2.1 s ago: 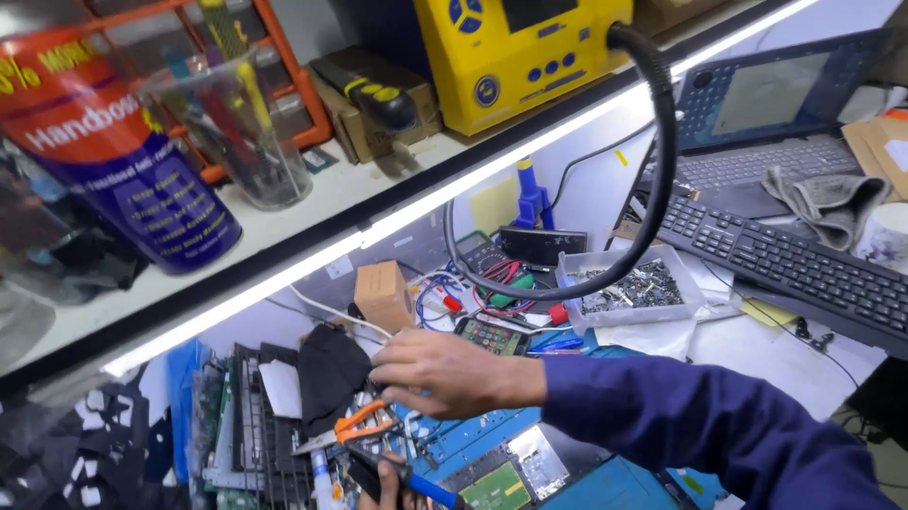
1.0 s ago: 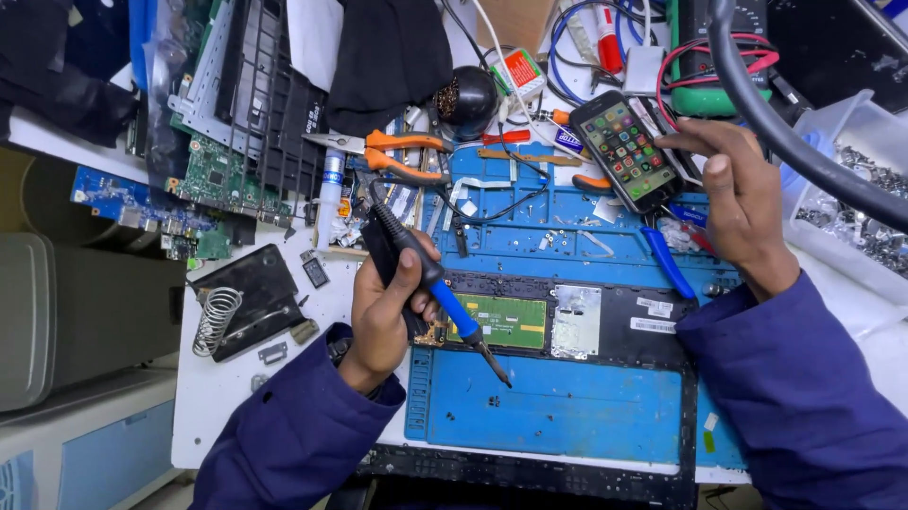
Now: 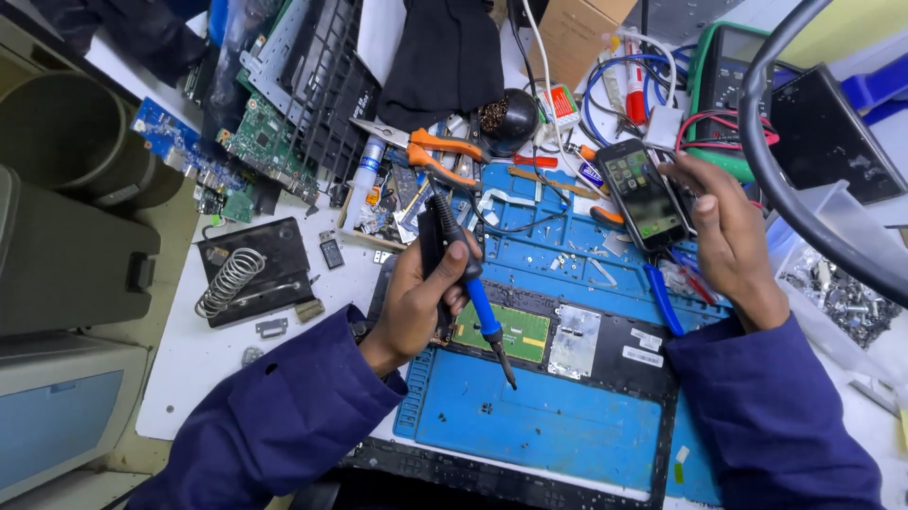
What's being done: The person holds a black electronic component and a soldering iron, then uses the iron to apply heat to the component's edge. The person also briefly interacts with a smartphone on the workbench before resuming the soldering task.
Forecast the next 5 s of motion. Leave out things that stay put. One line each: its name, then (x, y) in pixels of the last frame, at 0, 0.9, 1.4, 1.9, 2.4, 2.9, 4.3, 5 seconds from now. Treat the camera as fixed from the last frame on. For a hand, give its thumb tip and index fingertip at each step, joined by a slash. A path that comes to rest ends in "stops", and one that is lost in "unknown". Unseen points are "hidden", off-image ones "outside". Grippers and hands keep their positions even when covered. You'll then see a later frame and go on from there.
right hand: (704, 201)/(680, 158) (701, 184)/(668, 142) (692, 198)/(653, 159) (686, 203)/(653, 163) (715, 189)/(675, 198) (735, 183)/(687, 202) (728, 186)/(684, 202) (717, 184)/(676, 201)

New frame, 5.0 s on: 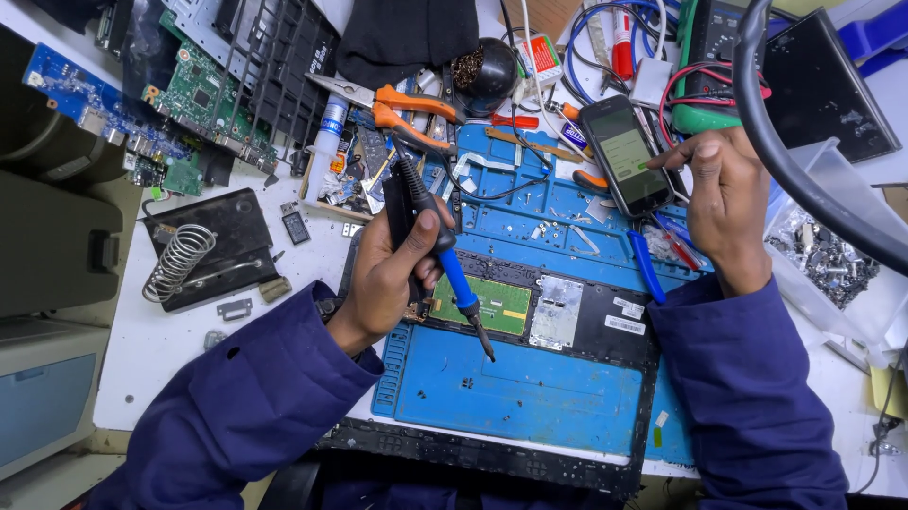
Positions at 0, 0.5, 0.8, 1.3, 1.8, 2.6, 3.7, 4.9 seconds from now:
blue and black soldering iron: (445, 255) (445, 254) (447, 255) (498, 303) (699, 273) (662, 309) (687, 377) (243, 156)
black plastic strip component: (400, 222) (399, 221) (400, 221) (451, 275) (447, 263) (457, 253) (465, 267) hidden
left hand: (430, 218)/(450, 229) (430, 217)/(450, 226) (431, 217)/(450, 229) (499, 302)/(507, 293) (487, 279)/(511, 276) (484, 267)/(501, 262) (497, 277)/(506, 289) (447, 240)/(432, 265)
right hand: (705, 142)/(661, 162) (703, 141)/(663, 160) (703, 145)/(667, 166) (523, 368)/(512, 334) (650, 310)/(650, 285) (609, 305)/(604, 309) (632, 410)/(637, 394) (154, 192)/(165, 195)

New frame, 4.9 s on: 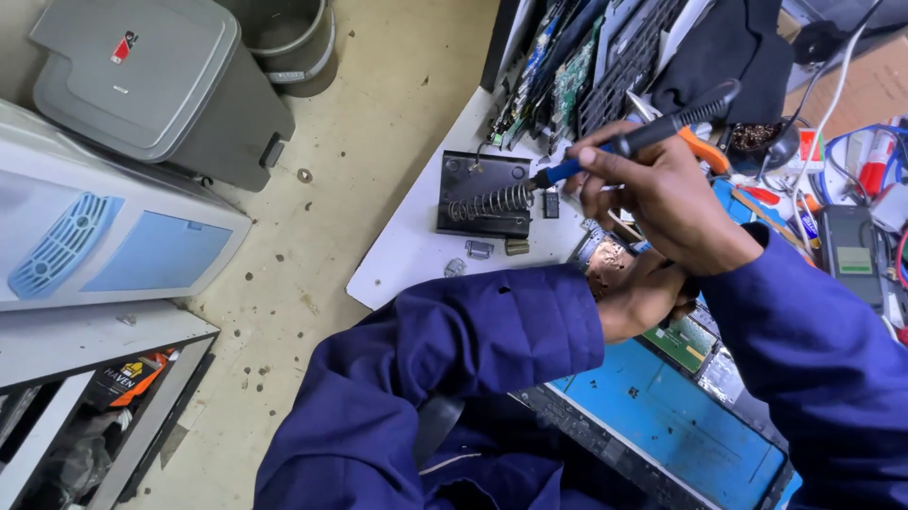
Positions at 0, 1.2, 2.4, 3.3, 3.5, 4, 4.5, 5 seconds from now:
left hand: (687, 272)/(672, 288) (732, 298)/(721, 316) (736, 297)/(721, 321) (730, 296)/(716, 318) (730, 296)/(715, 320) (729, 296)/(713, 319) (732, 297)/(720, 316) (729, 292)/(716, 312)
right hand: (581, 156)/(573, 159) outside outside outside outside outside outside outside

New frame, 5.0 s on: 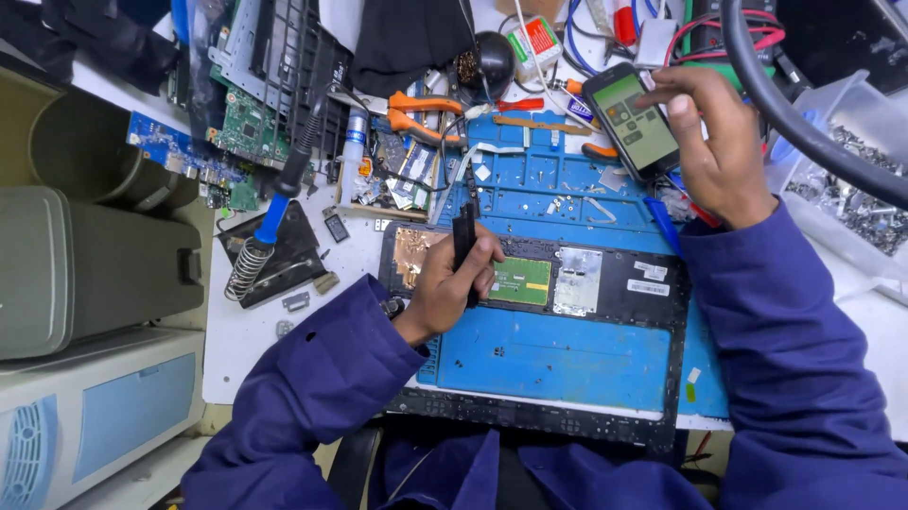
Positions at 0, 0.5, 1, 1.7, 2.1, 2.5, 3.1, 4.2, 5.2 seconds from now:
right hand: (677, 102)/(656, 79) (666, 107)/(648, 83) (657, 106)/(638, 83) (657, 112)/(635, 87) (645, 117)/(625, 96) (671, 104)/(649, 80) (672, 104)/(650, 77) (671, 108)/(643, 84) (659, 113)/(639, 87)

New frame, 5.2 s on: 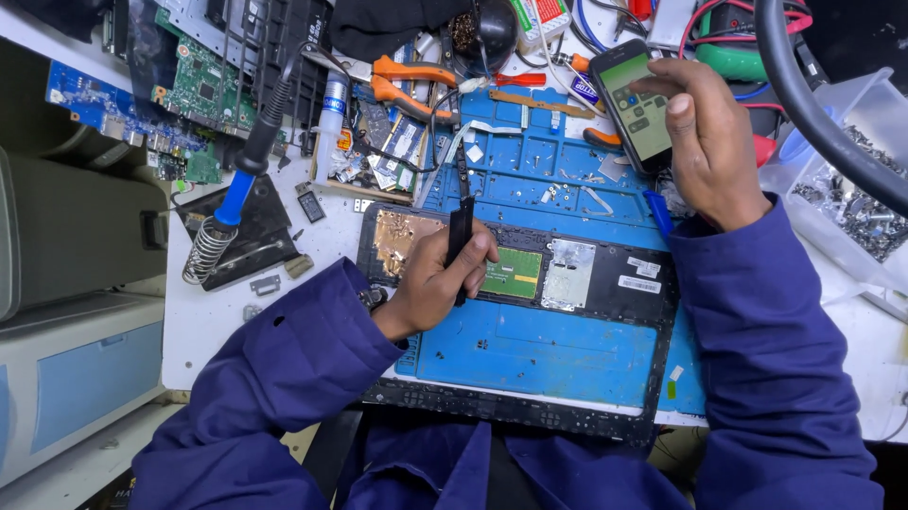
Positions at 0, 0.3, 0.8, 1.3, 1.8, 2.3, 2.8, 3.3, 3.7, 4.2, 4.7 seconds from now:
right hand: (677, 104)/(654, 70) (677, 103)/(657, 66) (679, 105)/(661, 69) (682, 103)/(668, 60) (666, 109)/(656, 48) (721, 95)/(695, 45) (637, 126)/(627, 64) (688, 112)/(670, 55) (687, 99)/(666, 73) (701, 93)/(678, 90) (700, 97)/(676, 88)

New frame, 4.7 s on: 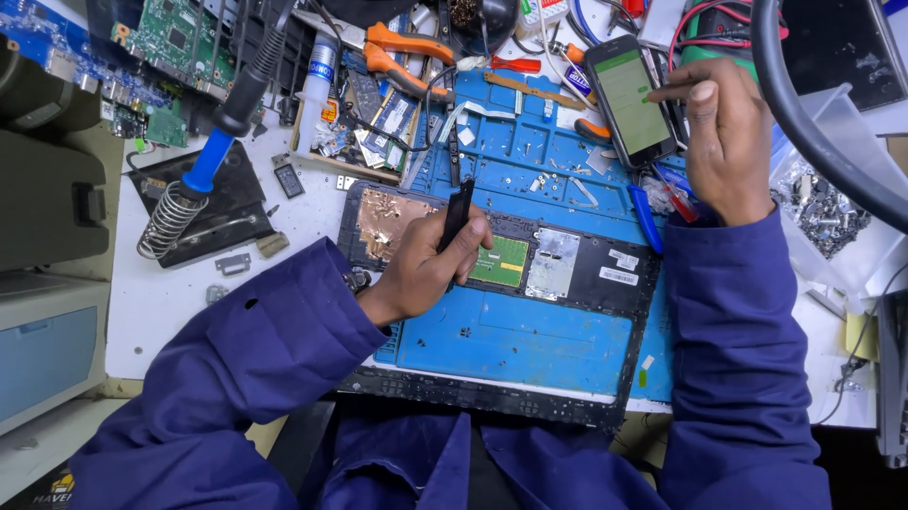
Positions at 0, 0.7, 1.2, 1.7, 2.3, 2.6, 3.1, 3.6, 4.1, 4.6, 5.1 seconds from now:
right hand: (703, 88)/(673, 82) (704, 90)/(671, 89) (713, 88)/(678, 97) (716, 82)/(681, 97) (686, 91)/(665, 95) (712, 81)/(680, 90) (710, 84)/(678, 88) (691, 107)/(651, 104) (669, 202)/(670, 189) (686, 209)/(690, 188) (575, 252)/(580, 222)

